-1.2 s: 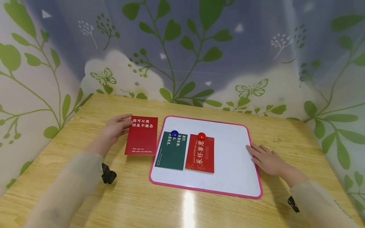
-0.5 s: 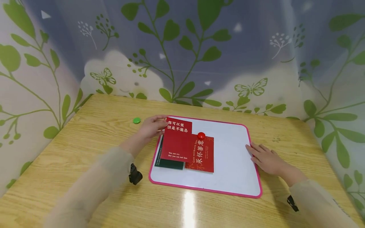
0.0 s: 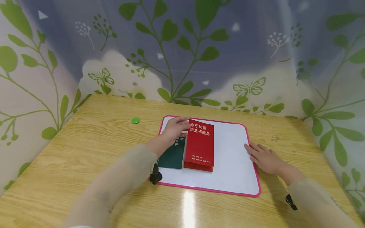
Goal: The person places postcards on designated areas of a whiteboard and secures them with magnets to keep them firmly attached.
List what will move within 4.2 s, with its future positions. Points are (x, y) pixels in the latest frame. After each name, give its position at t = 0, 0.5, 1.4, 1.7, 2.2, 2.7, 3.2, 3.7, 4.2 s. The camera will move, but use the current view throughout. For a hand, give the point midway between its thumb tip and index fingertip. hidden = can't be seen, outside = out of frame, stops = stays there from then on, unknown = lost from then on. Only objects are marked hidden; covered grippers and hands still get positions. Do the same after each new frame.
dark red postcard with white text: (200, 142) (215, 152) (229, 157) (230, 157) (231, 159) (231, 159) (231, 158) (231, 157) (228, 156)
left hand: (190, 121) (206, 129) (217, 136) (217, 134) (210, 125) (189, 119) (159, 116) (147, 117) (136, 118)

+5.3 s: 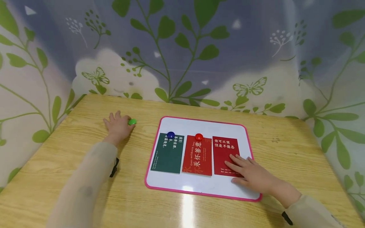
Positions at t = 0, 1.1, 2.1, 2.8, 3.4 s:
green round magnet: (132, 122) (154, 121) (203, 127) (226, 134) hidden
left hand: (135, 121) (156, 121) (202, 126) (223, 132) unknown

